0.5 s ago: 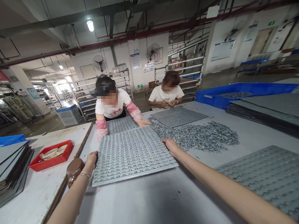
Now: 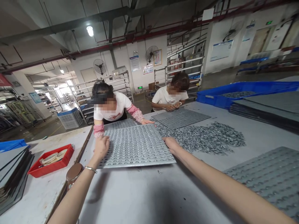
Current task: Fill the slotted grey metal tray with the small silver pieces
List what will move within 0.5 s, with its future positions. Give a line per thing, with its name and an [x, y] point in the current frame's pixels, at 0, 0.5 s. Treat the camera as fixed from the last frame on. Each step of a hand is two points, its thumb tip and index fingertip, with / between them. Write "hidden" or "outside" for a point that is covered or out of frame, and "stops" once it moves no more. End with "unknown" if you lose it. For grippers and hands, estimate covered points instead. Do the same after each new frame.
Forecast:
filled grey slotted tray: [133, 146] [131, 139]
left hand: [109, 140]/[110, 140] [129, 133]/[130, 137]

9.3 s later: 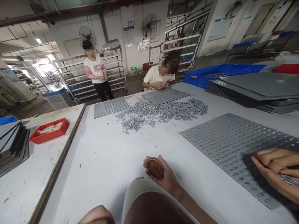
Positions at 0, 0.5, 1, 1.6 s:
brown handled mug: hidden hidden [146, 207] [117, 207]
round brown mug lid: [156, 168] [156, 168] [169, 164] hidden
right hand: [157, 156]/[151, 158] [168, 154]/[158, 153] [176, 152]/[159, 149] [118, 223]/[105, 185]

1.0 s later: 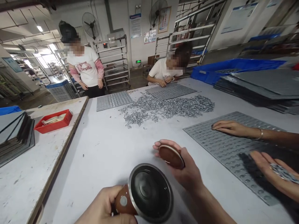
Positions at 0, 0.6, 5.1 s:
brown handled mug: [148, 194] [120, 192] hidden
left hand: outside/[137, 215] [134, 206]/[131, 204] unknown
right hand: [180, 146]/[162, 143] [120, 207]/[108, 173] unknown

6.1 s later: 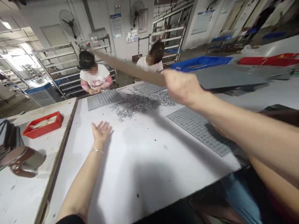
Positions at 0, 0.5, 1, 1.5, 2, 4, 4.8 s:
grey slotted metal tray: [133, 70] [128, 168] [134, 167] [139, 161] stops
handful of small silver pieces: hidden hidden hidden [131, 114] [128, 112] [102, 170] [89, 156]
left hand: [92, 122]/[104, 120] [91, 166]/[89, 163] [121, 167]/[115, 155] [126, 133]/[126, 131] [123, 123]/[124, 127] [99, 158]/[102, 163] [90, 149]/[90, 147]
right hand: [166, 77]/[161, 74] [177, 194]/[165, 186] [150, 161]/[145, 148] [127, 118]/[126, 111] [127, 109]/[126, 110] [111, 148]/[111, 150] [108, 150]/[109, 152]

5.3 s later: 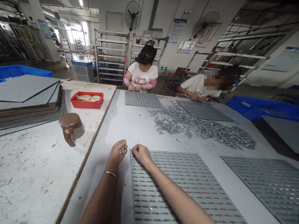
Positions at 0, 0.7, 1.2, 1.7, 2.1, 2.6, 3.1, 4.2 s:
handful of small silver pieces: [122, 149] [126, 151] [120, 147] [123, 150] [127, 154] [123, 148] stops
left hand: [126, 142]/[125, 141] [135, 149]/[132, 149] [122, 140]/[123, 140] [126, 140]/[126, 144] [133, 146]/[131, 148] [126, 142]/[125, 141] [129, 146]/[129, 144] [126, 142]/[125, 141]
right hand: [134, 150]/[134, 152] [133, 149]/[134, 151] [135, 151]/[135, 152] [135, 151]/[134, 153] [132, 147]/[132, 148] [137, 155]/[135, 157] [135, 153]/[134, 153] [135, 159]/[135, 161]

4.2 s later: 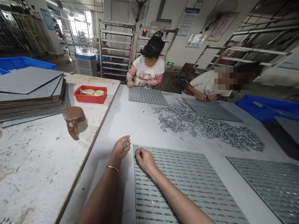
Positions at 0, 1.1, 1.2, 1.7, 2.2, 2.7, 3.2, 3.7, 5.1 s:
handful of small silver pieces: [126, 145] [130, 149] [129, 147] [126, 146] [126, 145] [129, 158] [125, 156] [128, 158] [127, 160]
left hand: [129, 138]/[128, 136] [134, 142]/[135, 141] [132, 140]/[134, 141] [130, 138]/[128, 138] [131, 140]/[131, 139] [138, 152]/[133, 153] [132, 149]/[128, 151] [135, 152]/[132, 154] [134, 153]/[135, 149]
right hand: [137, 154]/[136, 156] [136, 143]/[136, 147] [139, 144]/[138, 148] [141, 156]/[139, 159] [140, 155]/[139, 158] [136, 154]/[135, 156] [138, 157]/[139, 161] unknown

